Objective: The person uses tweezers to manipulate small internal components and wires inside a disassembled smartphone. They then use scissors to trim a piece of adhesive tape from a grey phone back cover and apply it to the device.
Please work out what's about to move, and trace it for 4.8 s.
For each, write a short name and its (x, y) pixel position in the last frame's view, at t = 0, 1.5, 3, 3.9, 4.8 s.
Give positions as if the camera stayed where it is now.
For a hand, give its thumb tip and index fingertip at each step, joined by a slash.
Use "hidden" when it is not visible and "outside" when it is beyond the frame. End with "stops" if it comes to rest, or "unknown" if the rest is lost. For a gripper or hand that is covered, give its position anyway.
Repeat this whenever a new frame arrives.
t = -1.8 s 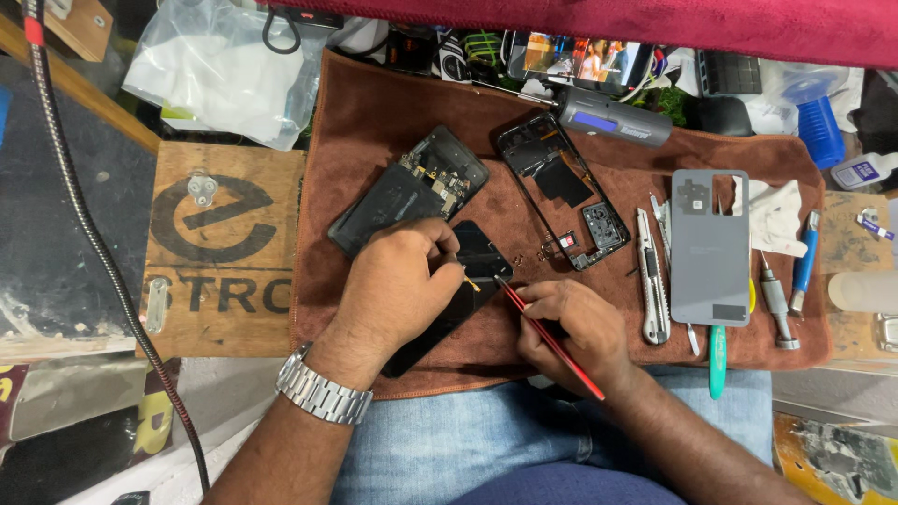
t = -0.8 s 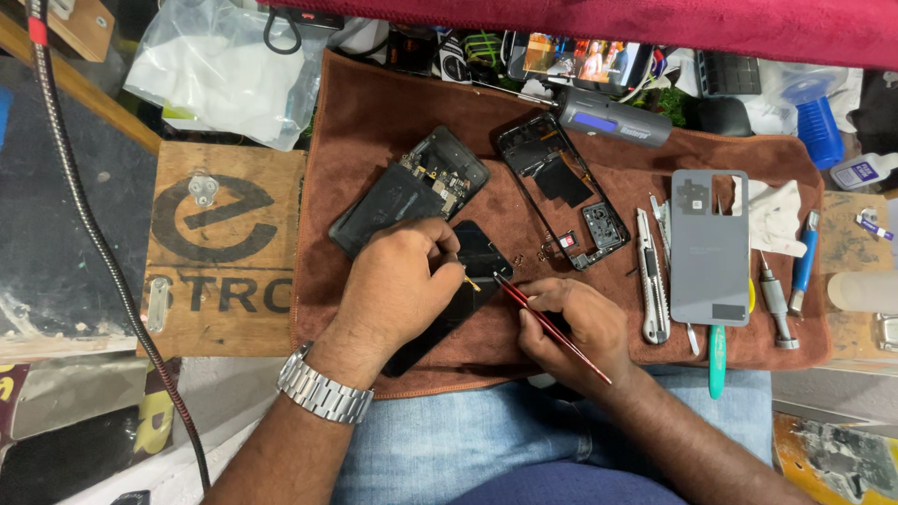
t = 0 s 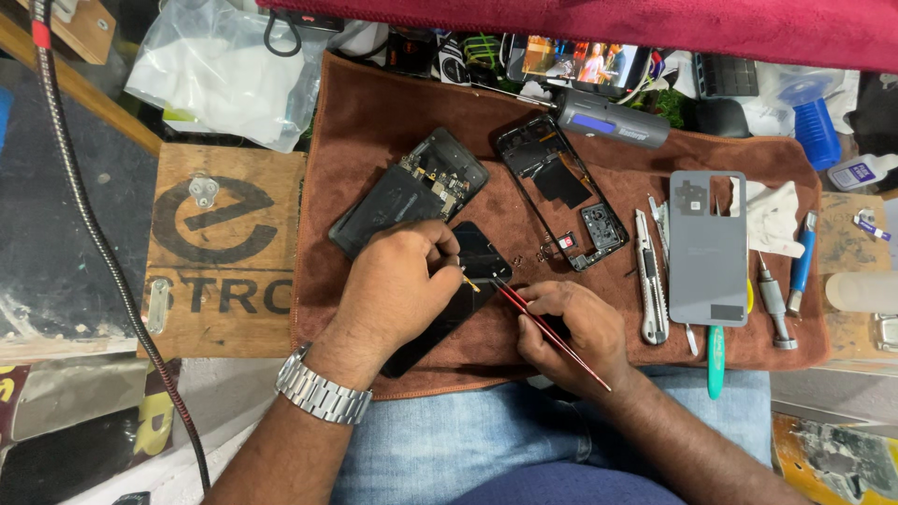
red tweezers: (551, 334) (519, 337) (524, 337) (540, 348) (535, 344)
right hand: (523, 316)/(535, 308) (490, 321)/(498, 311) (494, 314)/(499, 313) (510, 324)/(518, 326) (508, 324)/(515, 324)

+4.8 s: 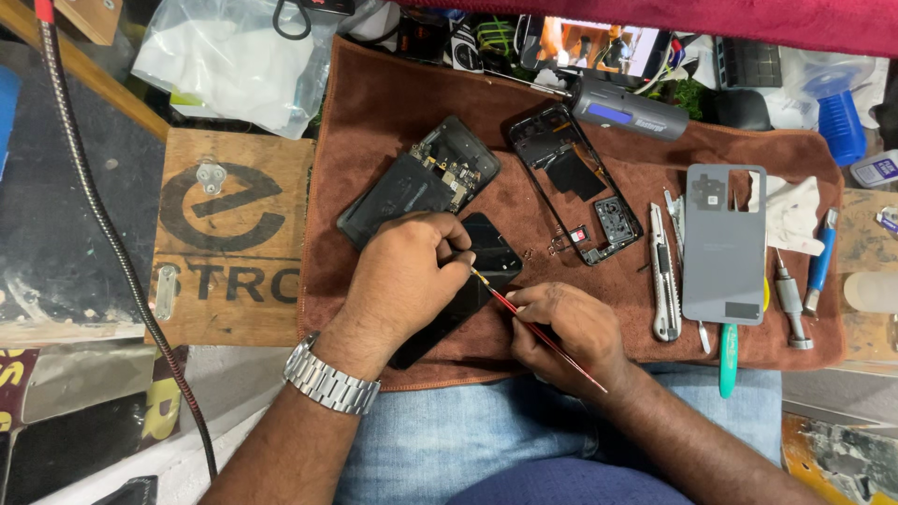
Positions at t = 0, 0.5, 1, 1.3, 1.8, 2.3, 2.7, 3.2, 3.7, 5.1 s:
red tweezers: (544, 337) (543, 337) (544, 338) (547, 337) (558, 328) (559, 327) (560, 326) (561, 330) (524, 320) (520, 325)
right hand: (517, 316)/(524, 316) (515, 316)/(522, 312) (514, 313)/(522, 312) (516, 317)/(527, 316) (534, 308)/(545, 301) (535, 301)/(543, 298) (535, 302)/(542, 298) (535, 305)/(543, 302) (492, 296)/(499, 293) (492, 299)/(497, 298)

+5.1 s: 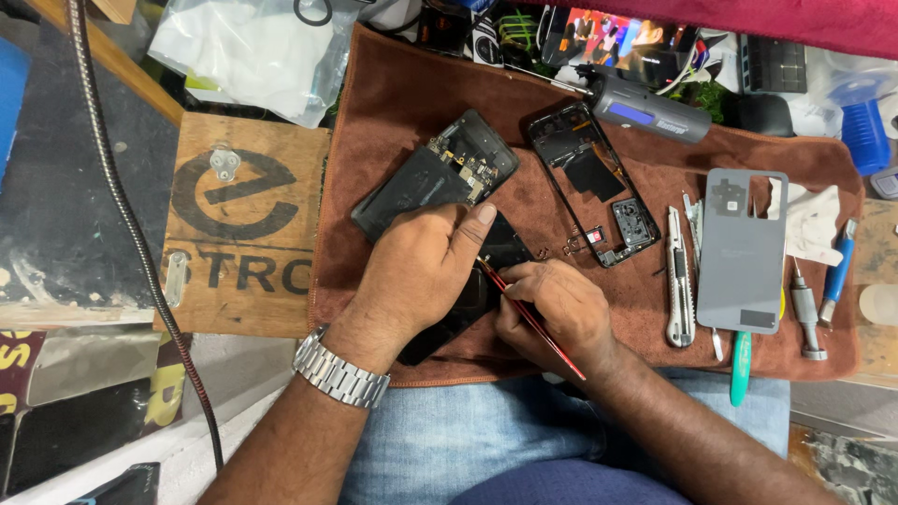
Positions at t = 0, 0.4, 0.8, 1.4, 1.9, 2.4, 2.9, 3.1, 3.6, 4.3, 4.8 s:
left hand: (489, 211)/(467, 253) (488, 212)/(467, 251) (489, 215)/(466, 252) (491, 214)/(467, 251) (491, 214)/(468, 246) (493, 214)/(470, 242) (496, 213)/(473, 244) (492, 212)/(471, 239) (474, 240)/(476, 233) (478, 251)/(477, 236) (479, 253)/(477, 236)

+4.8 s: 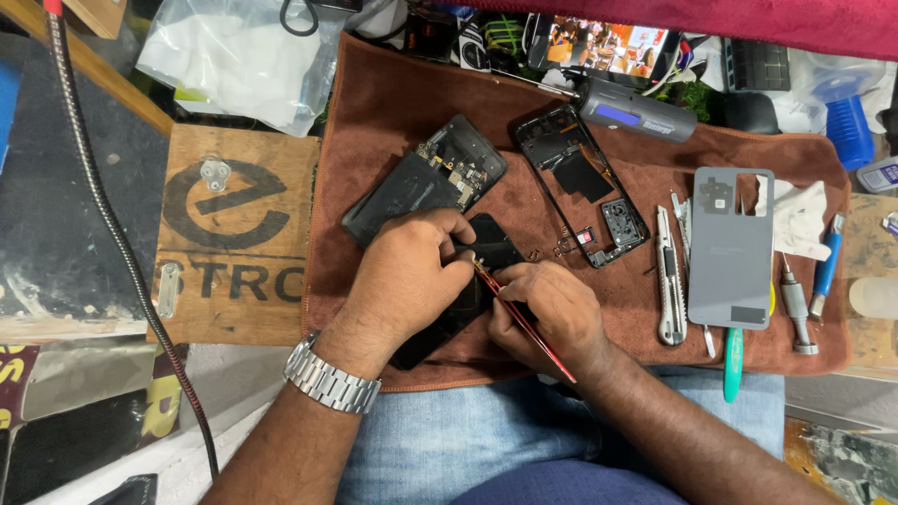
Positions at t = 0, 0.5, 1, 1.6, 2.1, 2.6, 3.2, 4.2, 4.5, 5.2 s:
red tweezers: (526, 324) (527, 324) (527, 324) (526, 323) (525, 321) (526, 322) (543, 318) (617, 207) stops
grey phone back cover: (731, 248) (731, 248) (731, 248) (731, 248) (731, 248) (731, 248) (731, 248) (731, 248) (731, 248) (792, 182)
yellow-handled scissors: (772, 296) (772, 296) (772, 296) (772, 296) (772, 296) (772, 296) (772, 296) (772, 296) (772, 296) (759, 266)
small gold flex strip: (480, 265) (477, 263) (476, 263) (476, 263) (476, 262) (477, 263) (481, 269) (490, 256) (493, 252) hidden
left hand: (469, 259)/(466, 242) (465, 246)/(469, 241) (464, 245)/(467, 240) (463, 247)/(467, 241) (464, 246)/(468, 241) (466, 246)/(468, 239) (464, 249)/(467, 241) (511, 252)/(507, 236) (482, 231)/(488, 210) (572, 219)/(544, 159)
right hand: (496, 296)/(505, 295) (499, 299)/(504, 301) (495, 299)/(504, 301) (497, 298)/(504, 298) (496, 298)/(503, 295) (495, 295)/(502, 295) (513, 289)/(526, 285) (626, 308)/(614, 277) (795, 280)/(802, 262) (809, 264)/(793, 272)

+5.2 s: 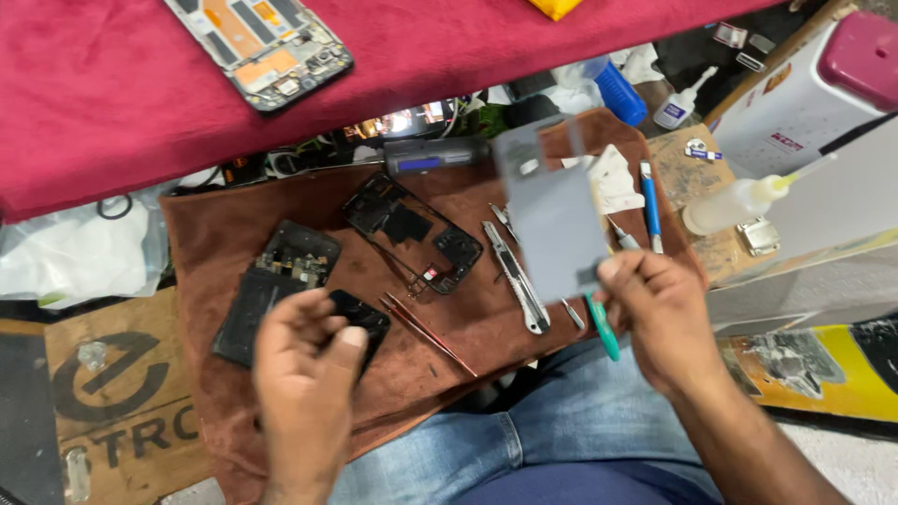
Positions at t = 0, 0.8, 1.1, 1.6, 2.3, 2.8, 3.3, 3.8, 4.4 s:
grey phone back cover: (554, 210) (389, 366) (389, 367) (342, 347) (387, 362) (390, 365) (384, 360) stops
yellow-handled scissors: (579, 278) (571, 251) (575, 252) (605, 242) (488, 438) (480, 426) (478, 423) (476, 418) (470, 412)
left hand: (358, 334)/(320, 291) (390, 353)/(394, 335) (388, 349)/(395, 335) (342, 341)/(339, 315) (398, 362)/(390, 342) (406, 364)/(400, 352) (401, 359)/(395, 346) (402, 356)/(400, 346) (400, 352)/(403, 336)
right hand: (605, 269)/(600, 278) (592, 267)/(613, 253) (589, 273)/(604, 261) (638, 240)/(607, 246) (499, 488)/(473, 405) (490, 480)/(465, 407) (489, 480)/(462, 403) (487, 470)/(464, 398) (478, 456)/(455, 390)

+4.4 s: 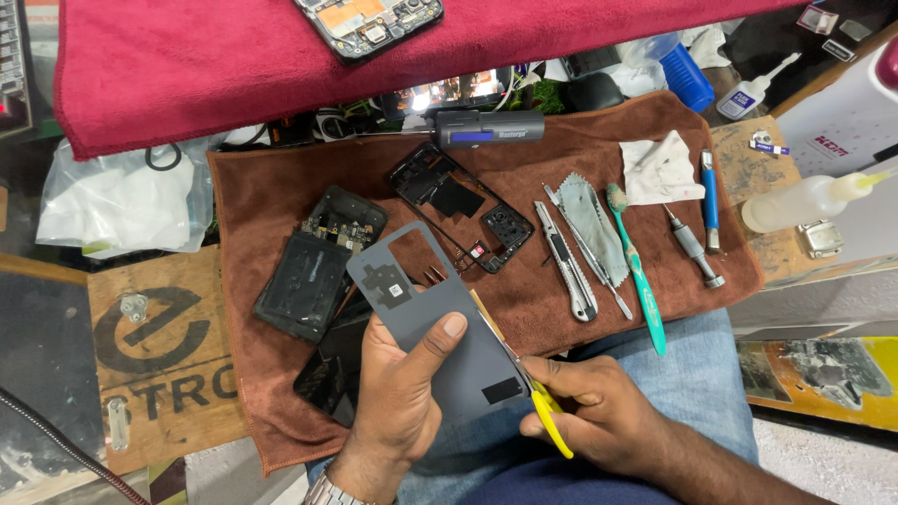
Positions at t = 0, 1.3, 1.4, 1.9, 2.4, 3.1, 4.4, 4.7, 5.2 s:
red tweezers: (435, 276) (435, 276) (435, 276) (435, 276) (435, 276) (530, 326) (586, 305) stops
grey phone back cover: (436, 323) (428, 316) (427, 317) (434, 322) (428, 312) (408, 307) (443, 327) stops
yellow-handled scissors: (532, 386) (541, 388) (537, 395) (616, 272) (616, 245) stops
left hand: (456, 320)/(457, 304) (444, 317)/(443, 306) (443, 318)/(440, 305) (439, 321)/(437, 304) (428, 310)/(430, 286) (414, 308)/(411, 279) (454, 327)/(464, 307) (452, 328)/(460, 302) (453, 329)/(457, 301)
right hand: (522, 432)/(499, 365) (539, 428)/(515, 369) (537, 434)/(512, 373) (605, 289)/(642, 237) (610, 279)/(610, 254) (551, 326)/(555, 316) (573, 315)/(569, 292) (570, 315)/(567, 294) (571, 313)/(575, 300)

